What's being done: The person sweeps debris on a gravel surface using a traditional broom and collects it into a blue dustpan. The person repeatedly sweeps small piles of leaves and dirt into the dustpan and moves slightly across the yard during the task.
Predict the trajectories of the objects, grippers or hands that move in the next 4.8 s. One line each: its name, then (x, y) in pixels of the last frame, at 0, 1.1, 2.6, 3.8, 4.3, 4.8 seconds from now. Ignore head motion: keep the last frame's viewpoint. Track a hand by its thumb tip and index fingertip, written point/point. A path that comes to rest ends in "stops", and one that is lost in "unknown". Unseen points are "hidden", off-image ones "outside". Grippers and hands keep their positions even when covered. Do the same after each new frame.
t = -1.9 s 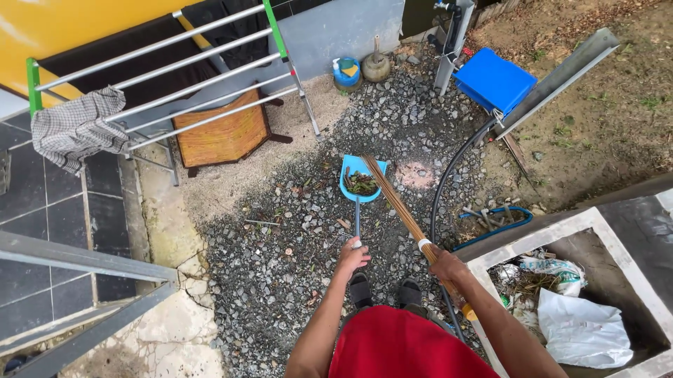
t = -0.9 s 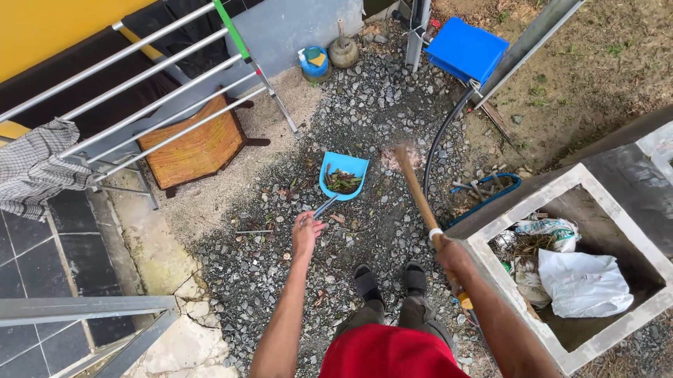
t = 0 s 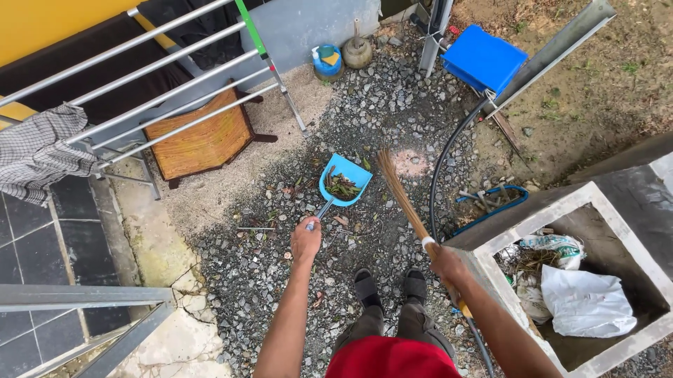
blue long-handled dustpan: (344, 181) (363, 204) (342, 265) (325, 283) (329, 303) (327, 297)
traditional stick broom: (423, 233) (463, 247) (443, 275) (436, 316) (430, 296) (432, 313)
left hand: (320, 224)/(322, 221) (326, 248)/(330, 241) (309, 310)/(308, 303) (309, 299)/(304, 286) (293, 297)/(291, 293) (295, 314)/(299, 311)
right hand: (429, 267)/(433, 244) (485, 286)/(480, 262) (467, 311)/(459, 283) (451, 360)/(448, 327) (440, 334)/(441, 301) (447, 350)/(445, 319)

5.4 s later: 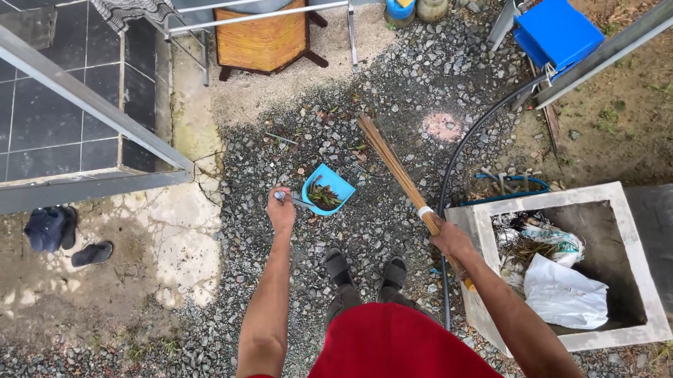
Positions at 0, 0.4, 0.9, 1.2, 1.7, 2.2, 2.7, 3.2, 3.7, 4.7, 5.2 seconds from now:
blue long-handled dustpan: (327, 191) (323, 196) (327, 200) (332, 201) (318, 174) (296, 162) (291, 160) (307, 150) (309, 153) (300, 157) (296, 166)
traditional stick broom: (417, 202) (410, 217) (420, 218) (447, 214) (432, 208) (387, 211) (377, 222) (373, 231) (385, 234) (385, 231) (375, 222)
left hand: (283, 195)/(288, 190) (282, 190)/(284, 187) (285, 207)/(284, 207) (292, 199)/(293, 198) (281, 169)/(282, 166) (268, 149)/(271, 148) (263, 145)/(264, 143) (266, 134)/(263, 133) (261, 132)/(259, 132) (258, 137)/(257, 136) (266, 160)/(267, 157)
right hand: (432, 238)/(433, 217) (425, 249)/(424, 227) (435, 245)/(433, 226) (455, 245)/(458, 223) (441, 240)/(446, 220) (382, 248)/(395, 228) (375, 259)/(388, 239) (372, 267)/(384, 248) (385, 267)/(398, 251) (388, 272)/(388, 256) (371, 252)/(379, 234)

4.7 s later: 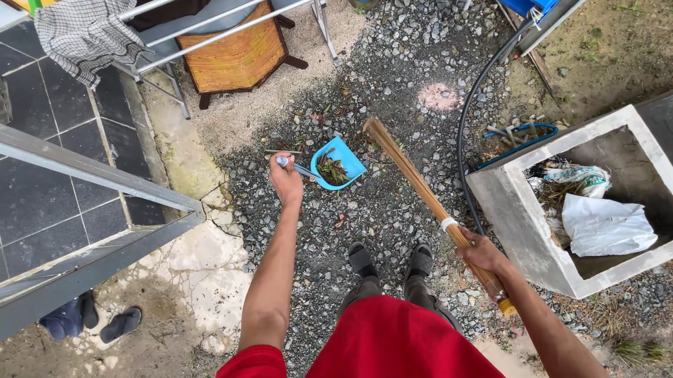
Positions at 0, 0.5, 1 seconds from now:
traditional stick broom: (442, 215) (424, 209) (459, 233)
left hand: (289, 157)/(287, 156) (302, 178)/(301, 175) (308, 172)/(306, 170)
right hand: (459, 255)/(451, 238) (431, 239)/(431, 219) (472, 273)/(475, 250)

